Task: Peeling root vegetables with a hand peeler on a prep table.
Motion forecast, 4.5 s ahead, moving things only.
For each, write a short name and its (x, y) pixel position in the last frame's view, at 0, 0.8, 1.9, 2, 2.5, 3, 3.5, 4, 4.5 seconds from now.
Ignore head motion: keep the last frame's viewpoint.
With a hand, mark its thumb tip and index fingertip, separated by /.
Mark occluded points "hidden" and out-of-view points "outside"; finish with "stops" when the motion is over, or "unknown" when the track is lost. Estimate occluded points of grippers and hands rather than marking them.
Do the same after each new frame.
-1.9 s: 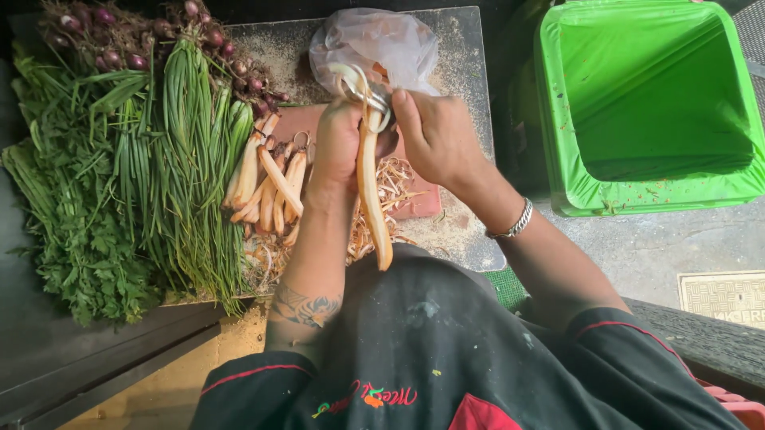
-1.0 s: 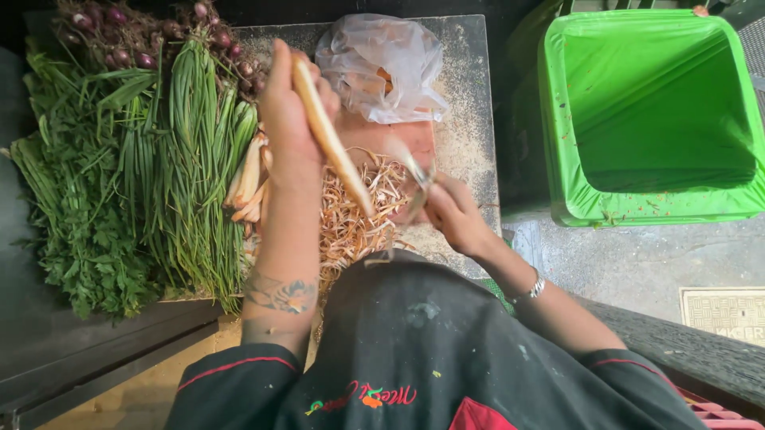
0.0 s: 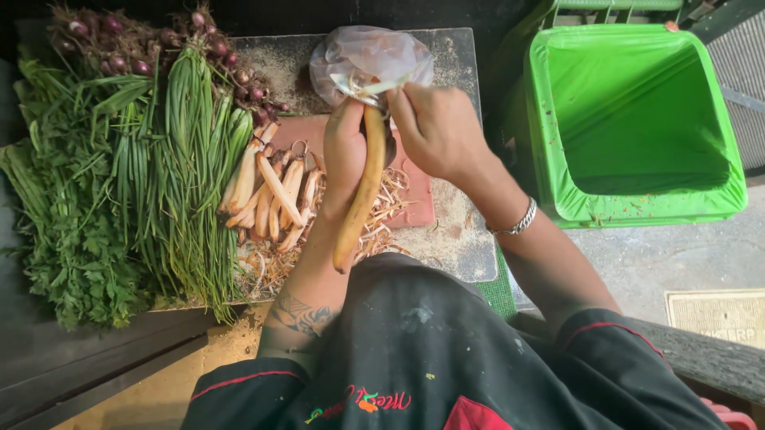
long pale root vegetable: (372, 179) (341, 160) (342, 167) (357, 177) (325, 156) (363, 173) (368, 183) (342, 163) (375, 182)
metal hand peeler with dark handle: (378, 97) (365, 176) (360, 164) (365, 117) (355, 219) (367, 187) (378, 119) (352, 225) (375, 144)
left hand: (363, 97)/(380, 110) (295, 88)/(327, 100) (320, 86)/(343, 95) (340, 91)/(362, 103) (277, 80)/(301, 92) (327, 75)/(353, 99) (360, 88)/(384, 103) (293, 82)/(328, 92) (335, 89)/(363, 107)
right hand: (394, 96)/(408, 115) (381, 193)/(391, 183) (378, 159)/(385, 175) (380, 114)/(393, 139) (368, 228)/(378, 236) (375, 188)/(379, 216) (396, 119)/(410, 139) (376, 218)/(373, 225) (392, 140)/(405, 164)

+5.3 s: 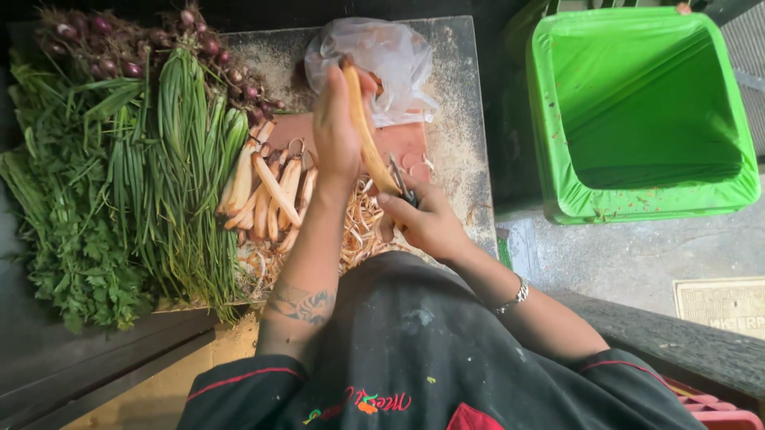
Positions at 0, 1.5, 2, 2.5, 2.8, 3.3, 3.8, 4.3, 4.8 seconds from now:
long pale root vegetable: (367, 148) (358, 153) (366, 163) (373, 176) (377, 191) (351, 157) (368, 182) (322, 141) (300, 141)
metal hand peeler with dark handle: (404, 189) (370, 171) (386, 131) (378, 96) (372, 164) (397, 217) (380, 209) (389, 225) (384, 246)
left hand: (326, 72)/(364, 93) (329, 59)/(357, 75) (345, 60)/(366, 82) (365, 70)/(382, 82) (357, 83)/(381, 120) (319, 54)/(342, 81) (339, 74)/(359, 104) (266, 40)/(296, 58) (222, 47)/(260, 67)
right hand: (382, 201)/(376, 200) (389, 168)/(396, 181) (408, 130)/(412, 149) (401, 93)/(402, 118) (396, 165)/(398, 176) (421, 209)/(421, 223) (401, 209)/(414, 221) (406, 236)/(406, 249) (401, 243)/(410, 250)

